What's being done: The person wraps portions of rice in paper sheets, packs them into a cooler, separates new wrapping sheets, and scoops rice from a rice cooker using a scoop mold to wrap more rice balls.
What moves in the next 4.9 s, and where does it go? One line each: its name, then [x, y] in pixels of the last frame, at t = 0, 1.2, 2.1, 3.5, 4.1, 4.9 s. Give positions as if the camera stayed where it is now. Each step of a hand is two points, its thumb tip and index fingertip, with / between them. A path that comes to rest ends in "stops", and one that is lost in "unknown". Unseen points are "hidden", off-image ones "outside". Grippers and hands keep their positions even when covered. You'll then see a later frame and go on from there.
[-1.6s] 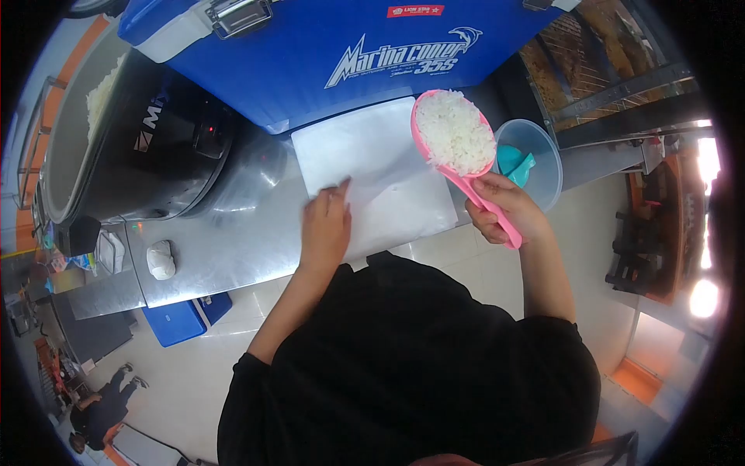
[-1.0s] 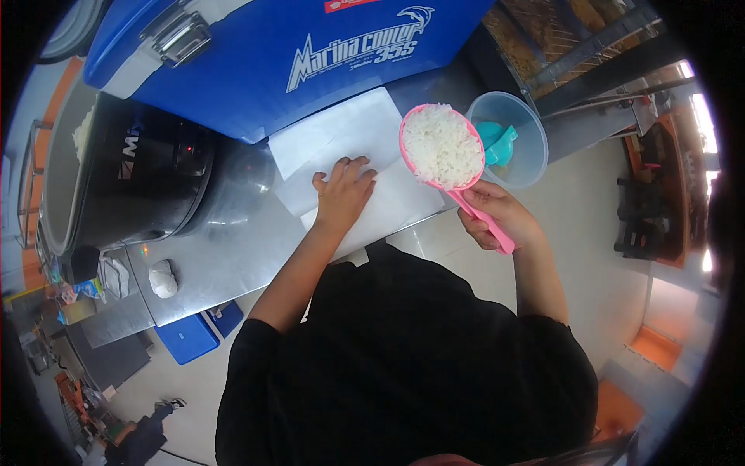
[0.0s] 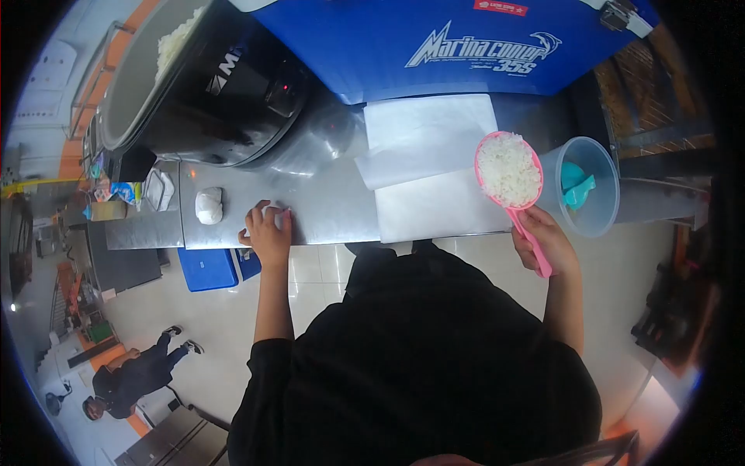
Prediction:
pink rice scoop mold: [513, 196] [546, 212] [538, 187] [479, 182] [424, 172] [450, 167]
white paper wrapping sheet: [419, 156] [429, 171] stops
molded portion of white rice: [509, 170] [502, 171] [515, 151] [478, 161] [463, 161] [443, 162]
left hand: [287, 214]/[278, 207] [382, 189]/[386, 178] [439, 210]/[444, 171] [424, 172]/[426, 135] [412, 154]/[416, 129] [326, 148]/[330, 136]
right hand: [522, 210]/[511, 217] [531, 223]/[515, 208] [536, 198]/[522, 205] [482, 199]/[493, 180] [454, 215]/[442, 175] [468, 199]/[486, 169]

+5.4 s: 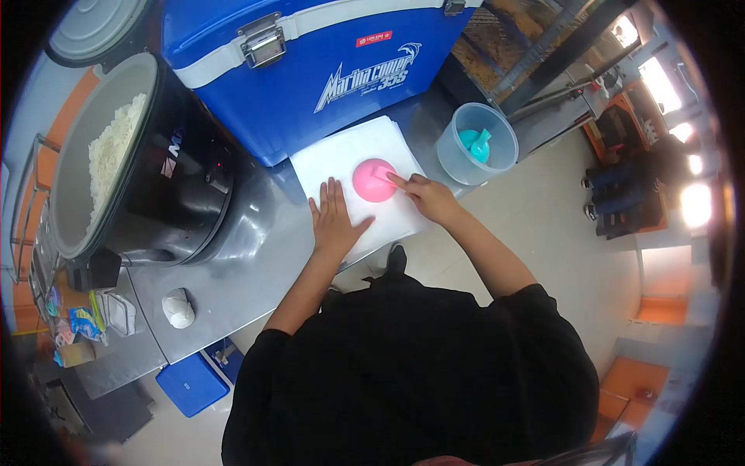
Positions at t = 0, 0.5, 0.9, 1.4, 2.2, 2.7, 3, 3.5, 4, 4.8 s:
pink rice scoop mold: [376, 181] [373, 172] [381, 172] [373, 174] [423, 133] [428, 138] stops
left hand: [368, 216]/[337, 181] [370, 224]/[337, 182] [412, 237]/[419, 211] [420, 243]/[421, 210] [390, 237]/[388, 212] [367, 227]/[371, 220] [348, 236]/[354, 224] [330, 204]/[329, 203] [328, 171]/[326, 164] [369, 192]/[371, 187]
right hand: [414, 193]/[387, 176] [405, 192]/[381, 170] [417, 189]/[398, 166] [393, 176]/[389, 179] [417, 154]/[424, 137] [432, 217]/[415, 199] [429, 221]/[413, 210] [428, 195]/[426, 193] [384, 210]/[374, 187] [395, 181]/[383, 165]

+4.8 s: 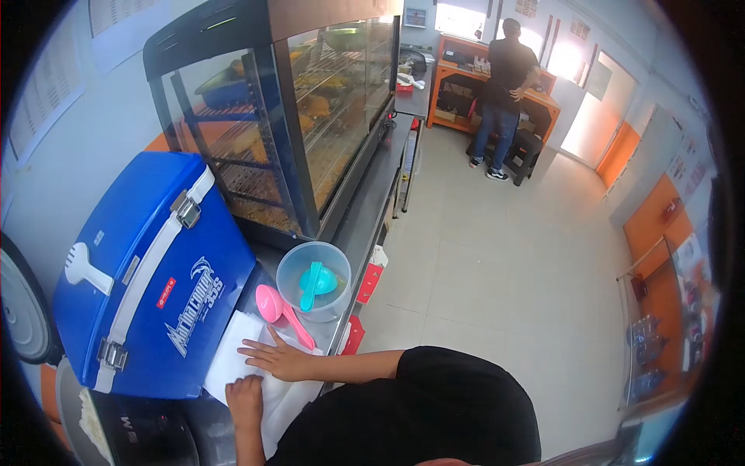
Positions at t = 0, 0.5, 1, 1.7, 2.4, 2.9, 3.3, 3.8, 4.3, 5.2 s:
white paper wrapping sheet: [262, 375] [267, 368] [274, 377] [276, 374] [274, 375] [275, 375] [280, 375] [246, 360] [237, 416] outside
left hand: [258, 385]/[257, 381] [254, 398]/[258, 379] [255, 400]/[253, 388] [265, 402]/[262, 393] [265, 396]/[260, 394] [269, 397]/[267, 398] [276, 397]/[263, 385] [250, 393]/[235, 383] [229, 430]/[225, 419] outside
right hand: [269, 365]/[250, 363] [263, 347]/[254, 344] [295, 358]/[279, 360] [301, 363]/[291, 360] [289, 363]/[284, 361] [293, 368]/[282, 362] [298, 373]/[285, 362] [240, 362]/[233, 348] [246, 414]/[226, 405] [268, 394]/[254, 395]

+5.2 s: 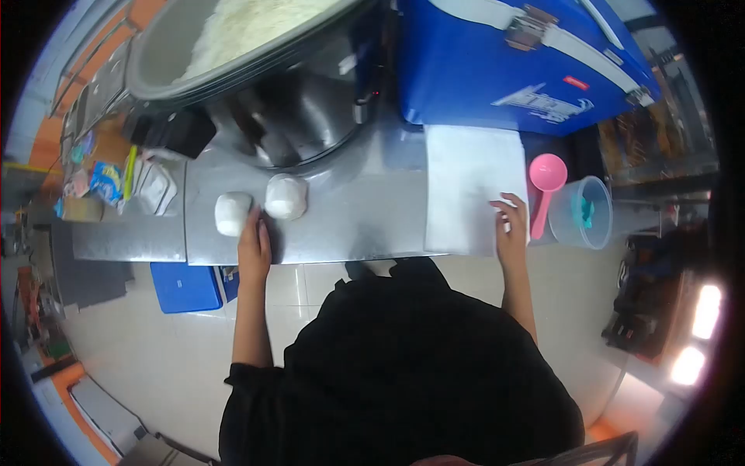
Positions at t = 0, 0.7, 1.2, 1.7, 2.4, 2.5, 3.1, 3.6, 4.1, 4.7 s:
pink rice scoop mold: [546, 183] [544, 160] [609, 202] outside [248, 48] [233, 59] [257, 25] [234, 76] [225, 52] [228, 73]
left hand: [261, 227]/[258, 211] [275, 282]/[273, 283] [274, 311]/[275, 306] [193, 268]/[198, 249] [165, 169]/[166, 163] [166, 170]/[167, 164] [174, 183]/[176, 175] [181, 189]/[174, 174] [192, 187]/[183, 174] [190, 182]/[182, 173]
right hand: [498, 217]/[492, 204] [534, 196]/[544, 174] [579, 209]/[594, 204] outside [245, 9]/[239, 17] [233, 24]/[226, 29] outside [260, 23]/[249, 33] [251, 8]/[230, 6] [230, 38]/[237, 34]

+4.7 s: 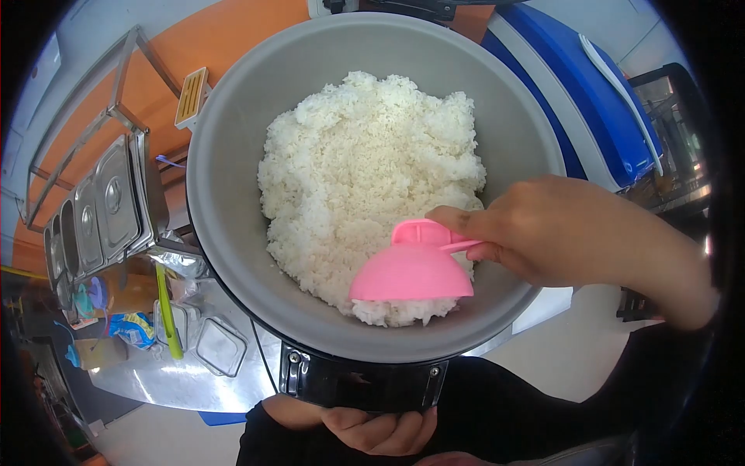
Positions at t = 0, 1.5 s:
pink rice scoop mold: [413, 267] [377, 277]
right hand: [476, 255]/[443, 223] [451, 278]/[427, 248]

